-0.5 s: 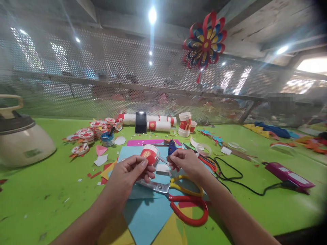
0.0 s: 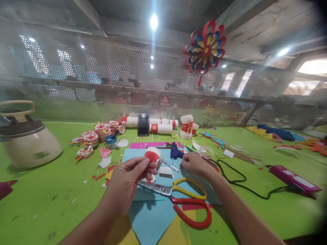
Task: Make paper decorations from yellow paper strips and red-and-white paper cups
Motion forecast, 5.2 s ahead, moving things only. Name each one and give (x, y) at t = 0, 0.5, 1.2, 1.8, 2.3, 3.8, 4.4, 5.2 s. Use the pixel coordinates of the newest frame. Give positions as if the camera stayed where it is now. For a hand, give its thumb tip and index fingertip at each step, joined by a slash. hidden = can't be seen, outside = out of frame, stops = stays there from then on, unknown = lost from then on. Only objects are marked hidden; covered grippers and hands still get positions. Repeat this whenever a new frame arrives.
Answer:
small red paper circle: (150, 157) (148, 155) (157, 163) (159, 170) (157, 167) (142, 155) (134, 151) (138, 154)
scissors with red and yellow handles: (172, 194) (172, 194) (172, 194) (172, 194) (172, 194) (172, 194) (188, 178) (172, 178)
left hand: (151, 160)/(154, 161) (148, 158)/(152, 160) (156, 166)/(162, 171) (160, 169)/(161, 173) (157, 167)/(160, 170) (145, 156)/(146, 159) (138, 151)/(136, 153) (143, 154)/(143, 158)
right hand: (186, 165)/(184, 169) (187, 164)/(187, 168) (159, 162)/(162, 169) (160, 168)/(163, 173) (161, 168)/(160, 171) (189, 206)/(174, 194) (187, 196)/(180, 178) (170, 191)/(167, 186)

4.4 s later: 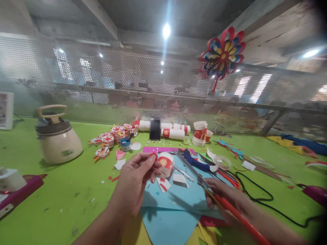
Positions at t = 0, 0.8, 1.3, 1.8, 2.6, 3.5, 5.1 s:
small red paper circle: (154, 157) (158, 160) (160, 162) stops
scissors with red and yellow handles: (208, 190) (192, 189) (194, 192) (192, 193) hidden (195, 196) (194, 196)
left hand: (158, 158)/(156, 159) (163, 161)/(162, 165) (164, 162)/(164, 166) stops
right hand: (209, 210)/(198, 190) (194, 203)/(186, 197) (194, 208)/(186, 192) (192, 208)/(186, 194) unknown

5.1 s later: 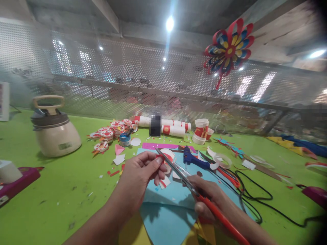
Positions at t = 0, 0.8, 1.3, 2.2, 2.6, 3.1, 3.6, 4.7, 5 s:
small red paper circle: (160, 159) (164, 159) (159, 152) (180, 173) (179, 175) (177, 173) (182, 173) (179, 177) (180, 176)
scissors with red and yellow handles: (195, 193) (197, 187) (187, 198) (193, 204) stops
left hand: (165, 159)/(164, 163) (166, 158)/(168, 162) (160, 155)/(162, 152) (183, 176)/(180, 177) (177, 178)/(179, 181) (177, 173)/(177, 180) (144, 143)/(155, 168) (177, 180)/(174, 183) (177, 181)/(173, 189)
right hand: (195, 206)/(187, 197) (189, 196)/(188, 185) (193, 216)/(188, 202) (185, 177)/(185, 180) (184, 178)/(184, 181) (186, 173)/(182, 179) (184, 170)/(185, 180) (181, 177)/(184, 184) (183, 176)/(185, 182)

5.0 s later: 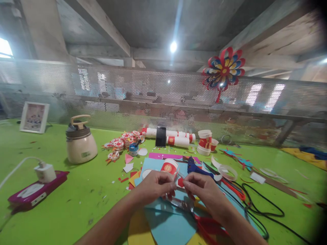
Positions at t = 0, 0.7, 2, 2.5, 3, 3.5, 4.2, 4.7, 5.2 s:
small red paper circle: (181, 182) (183, 181) (185, 203) (181, 184) (177, 184) (178, 186) (178, 188) stops
left hand: (178, 186)/(175, 194) (120, 157)/(138, 177) outside (177, 183)/(177, 182) (177, 183)/(177, 190) (176, 186)/(176, 192) (177, 186)/(178, 190) (179, 187)/(177, 189) (178, 192)/(179, 191)
right hand: (183, 181)/(185, 189) (184, 180)/(187, 189) (186, 200)/(190, 208) (185, 183)/(186, 190) (182, 183)/(182, 190) (182, 187)/(182, 192) (182, 189)/(183, 195) (183, 185)/(184, 193) (179, 191)/(181, 197)

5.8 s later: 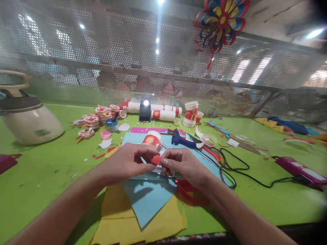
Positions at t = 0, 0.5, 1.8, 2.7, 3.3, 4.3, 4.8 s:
small red paper circle: (156, 160) (157, 161) (142, 174) (145, 177) (145, 179) (151, 163) (150, 165)
scissors with red and yellow handles: (174, 176) (174, 176) (174, 176) (204, 170) (186, 160) stops
left hand: (158, 168)/(166, 159) (158, 164)/(162, 158) (141, 177)/(142, 175) (143, 181)/(145, 181) (145, 182)/(145, 183) (141, 164)/(146, 161) (144, 169)/(148, 164)
right hand: (160, 161)/(163, 167) (160, 162)/(162, 169) (200, 188)/(179, 174) (227, 183)/(210, 166) (202, 172)/(194, 165) (152, 162)/(155, 167) (151, 163)/(156, 170)

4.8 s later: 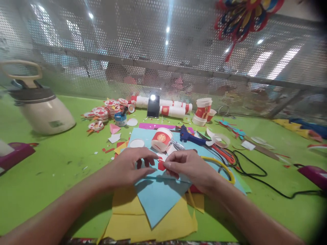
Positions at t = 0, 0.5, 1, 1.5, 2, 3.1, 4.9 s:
small red paper circle: (161, 165) (161, 167) (162, 170) (167, 168) (164, 176) (170, 174) (181, 171)
round white paper cup base: (136, 144) (136, 144) (136, 144) (136, 144) (138, 146) (158, 179) hidden
left hand: (154, 169)/(158, 164) (155, 170)/(158, 167) (156, 173)/(160, 170) (147, 143)/(154, 124) (129, 148)/(136, 135) (165, 201)/(159, 170) unknown
right hand: (163, 165)/(167, 171) (162, 165)/(165, 173) (163, 168)/(165, 175) (171, 167)/(171, 172) (166, 173)/(167, 179) (171, 173)/(173, 180) (202, 152)/(201, 159)

